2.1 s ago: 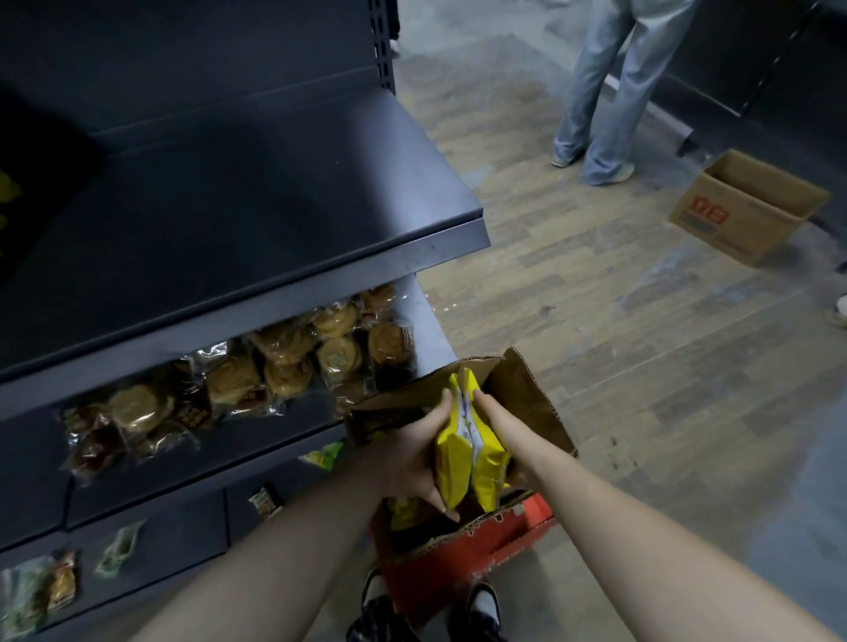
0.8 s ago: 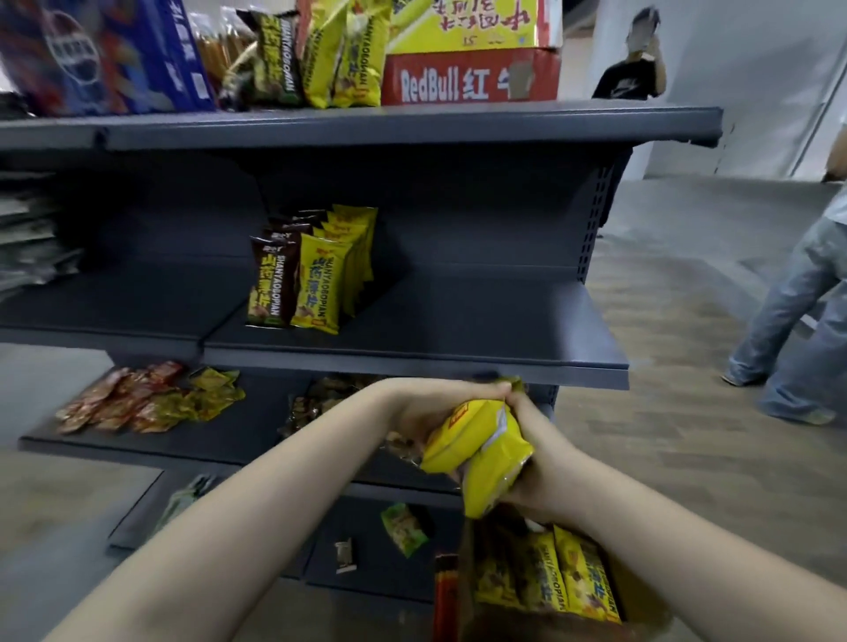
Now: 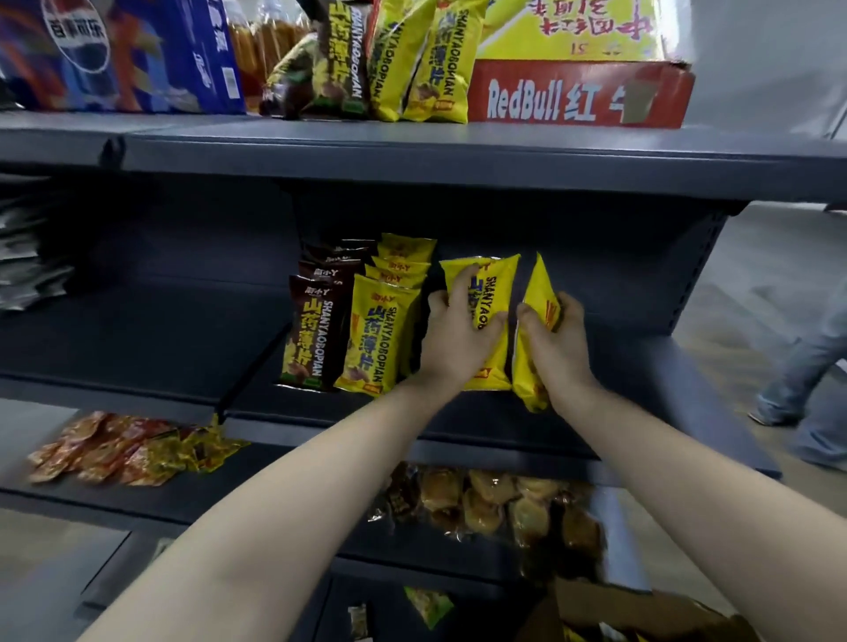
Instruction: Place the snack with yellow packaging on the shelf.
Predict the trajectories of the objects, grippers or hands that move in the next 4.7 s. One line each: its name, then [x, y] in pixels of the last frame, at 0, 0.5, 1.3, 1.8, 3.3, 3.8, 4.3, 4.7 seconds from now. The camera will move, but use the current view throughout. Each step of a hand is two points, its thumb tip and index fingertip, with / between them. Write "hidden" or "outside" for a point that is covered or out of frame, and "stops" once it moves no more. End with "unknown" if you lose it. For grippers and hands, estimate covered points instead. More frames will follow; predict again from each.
yellow snack bag: [480, 320] [466, 272] [461, 274] [458, 277] [458, 248] stops
yellow snack bag: [535, 334] [489, 305] [520, 306] [511, 305] [454, 280] [452, 289] stops
left hand: [502, 310]/[473, 262] [473, 285]/[460, 251] [482, 303]/[442, 255] [475, 313]/[425, 277] [466, 320]/[421, 290] [465, 335]/[421, 291] [463, 340]/[434, 298] [493, 346]/[495, 315]
right hand: [523, 302]/[548, 289] [479, 280]/[493, 270] [512, 284]/[526, 277] [504, 282]/[518, 276] [437, 284]/[466, 279] [454, 255]/[474, 268] [475, 272]/[486, 284] [522, 300]/[515, 313]

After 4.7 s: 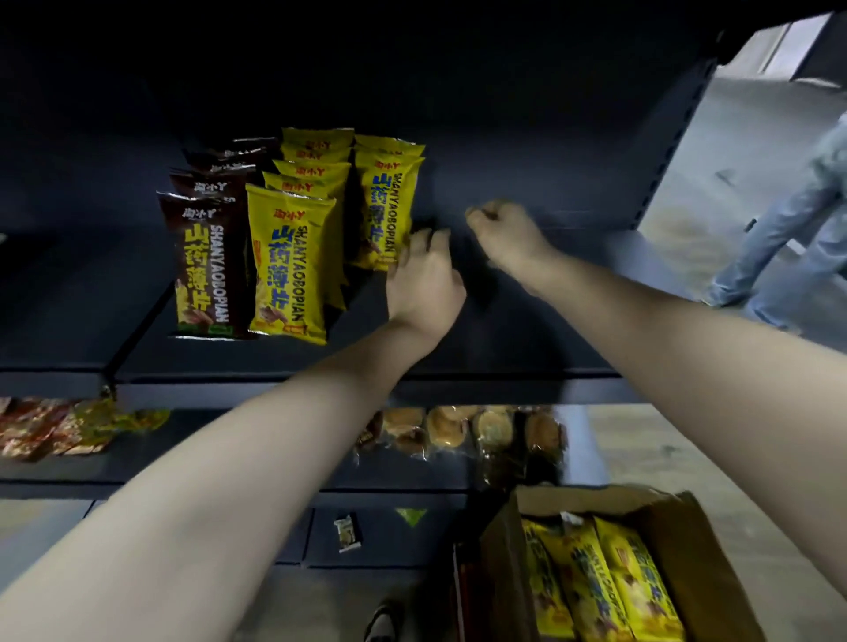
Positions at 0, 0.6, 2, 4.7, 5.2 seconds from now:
yellow snack bag: [593, 582] [593, 582] [600, 600] [736, 518] [632, 407]
left hand: [441, 270]/[441, 230] [558, 368]/[577, 326] [568, 566]/[557, 556] unknown
right hand: [471, 207]/[466, 226] [596, 312]/[583, 317] [574, 569]/[582, 554] [717, 418]/[702, 396] [615, 303]/[584, 297]

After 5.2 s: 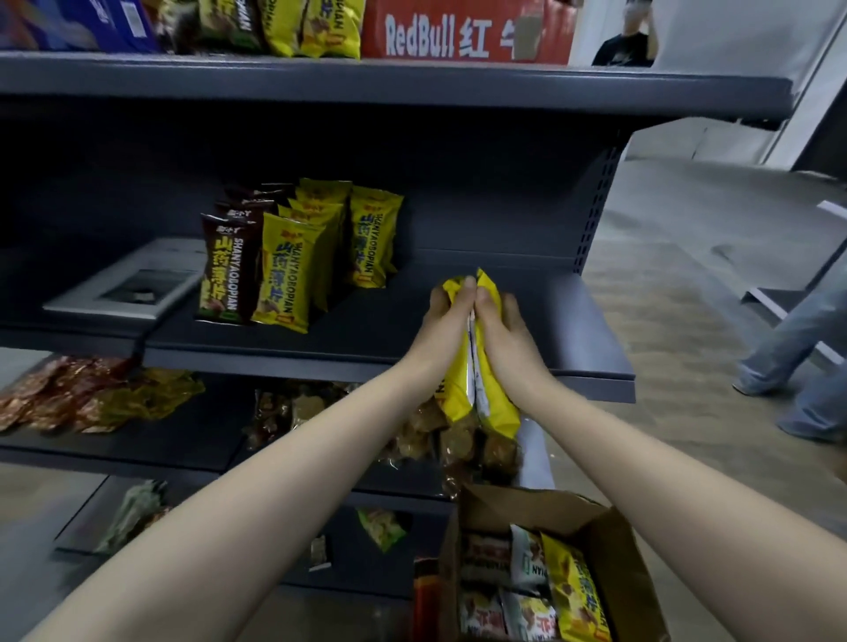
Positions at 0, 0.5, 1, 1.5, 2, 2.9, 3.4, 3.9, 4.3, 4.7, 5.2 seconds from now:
yellow snack bag: hidden [375, 289] [361, 253] [365, 241] [360, 244] [360, 212] stops
yellow snack bag: [494, 360] [432, 298] [437, 270] [431, 275] [415, 271] [375, 270] [359, 272] [352, 265] stops
right hand: [481, 287]/[475, 290] [424, 233]/[426, 246] [433, 207]/[440, 224] [430, 214]/[430, 226] [413, 211]/[415, 223] [363, 212]/[399, 217] [345, 216]/[384, 219] [339, 251]/[368, 208] [332, 282]/[336, 240] [336, 304]/[334, 257] [342, 311]/[337, 272]

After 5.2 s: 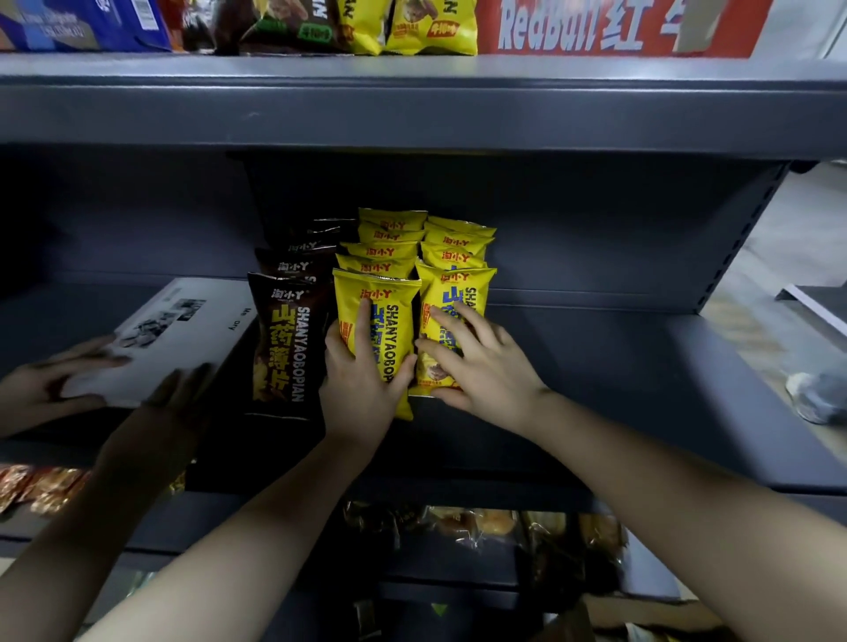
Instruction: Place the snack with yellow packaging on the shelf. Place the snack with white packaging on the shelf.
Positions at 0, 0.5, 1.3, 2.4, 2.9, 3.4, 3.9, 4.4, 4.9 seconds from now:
yellow snack bag: [450, 328] [449, 299] stops
left hand: [416, 354]/[366, 300] [416, 374]/[388, 318] outside/[710, 624] outside outside/[647, 636] outside/[650, 619] outside unknown
right hand: [439, 393]/[429, 340] [498, 391]/[500, 367] outside outside outside outside outside [757, 633]/[723, 631] [729, 571]/[696, 534]

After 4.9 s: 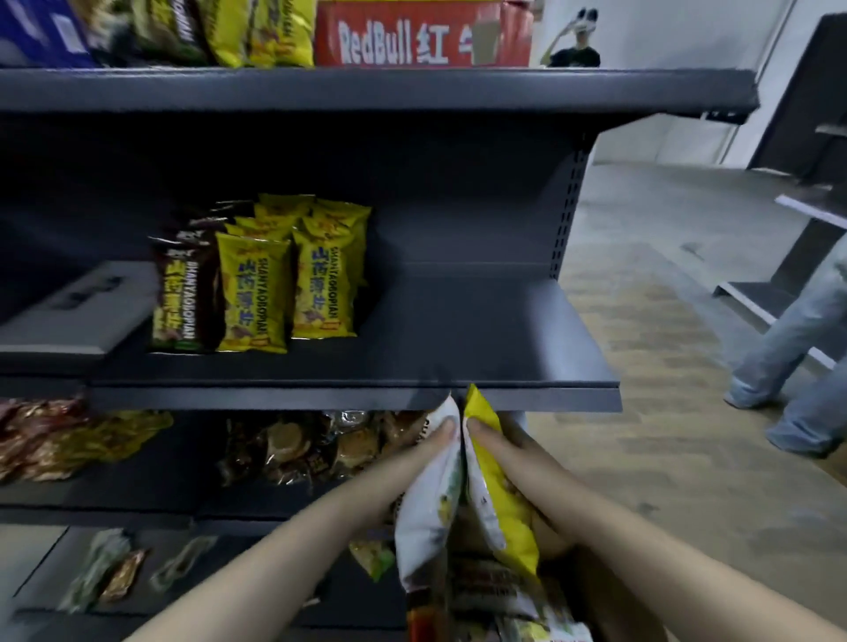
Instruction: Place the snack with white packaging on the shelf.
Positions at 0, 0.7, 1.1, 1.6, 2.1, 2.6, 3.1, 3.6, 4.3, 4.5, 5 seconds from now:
yellow snack bag: [498, 483] [308, 298] [303, 302] [281, 295] [305, 295] [299, 293] [294, 288] stops
white snack bag: [429, 492] [193, 311] [178, 278] [181, 269] [179, 278] [204, 274] [310, 275] [377, 303] [387, 238] stops
left hand: [464, 422]/[469, 429] [178, 241]/[195, 242] [166, 225]/[175, 214] [157, 215]/[176, 211] [162, 223]/[180, 217] [203, 227]/[197, 209] [293, 214]/[279, 189] [370, 237]/[365, 244] [306, 269]/[299, 237] [289, 281]/[277, 254] [292, 278]/[284, 245]
right hand: [468, 417]/[465, 405] [293, 245]/[344, 231] [291, 255]/[339, 251] [255, 260]/[307, 223] [289, 349]/[289, 282] [276, 327]/[286, 288] [302, 292]/[310, 267] [378, 313]/[371, 317] [375, 264]/[411, 239] [372, 268]/[402, 249] [373, 261]/[407, 249]

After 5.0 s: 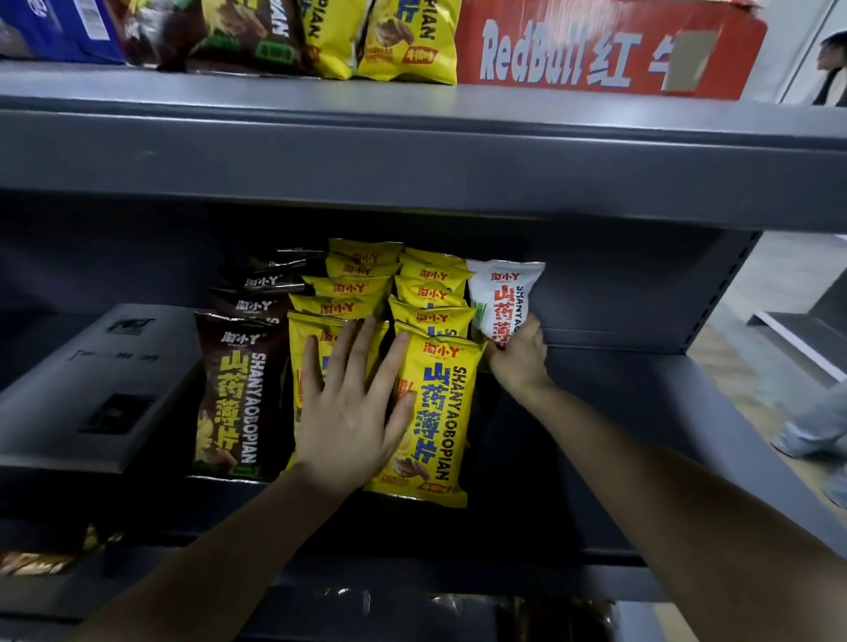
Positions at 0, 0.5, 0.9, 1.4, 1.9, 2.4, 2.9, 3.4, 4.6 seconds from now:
yellow snack bag: [430, 417] [430, 417] [430, 417] [430, 417] [430, 417] [425, 412] [425, 416] [438, 434] hidden
left hand: [407, 384]/[392, 331] [405, 386]/[392, 333] [404, 384]/[392, 331] [405, 384]/[393, 331] [397, 377]/[377, 331] [429, 484]/[413, 389] [432, 485]/[411, 383] [595, 519]/[567, 479] outside
right hand: [481, 337]/[520, 319] [483, 370]/[483, 284] [478, 347]/[488, 277] [485, 348]/[513, 329] [483, 337]/[460, 351] [437, 369]/[439, 349] [446, 369]/[455, 365] [621, 476]/[605, 469] outside

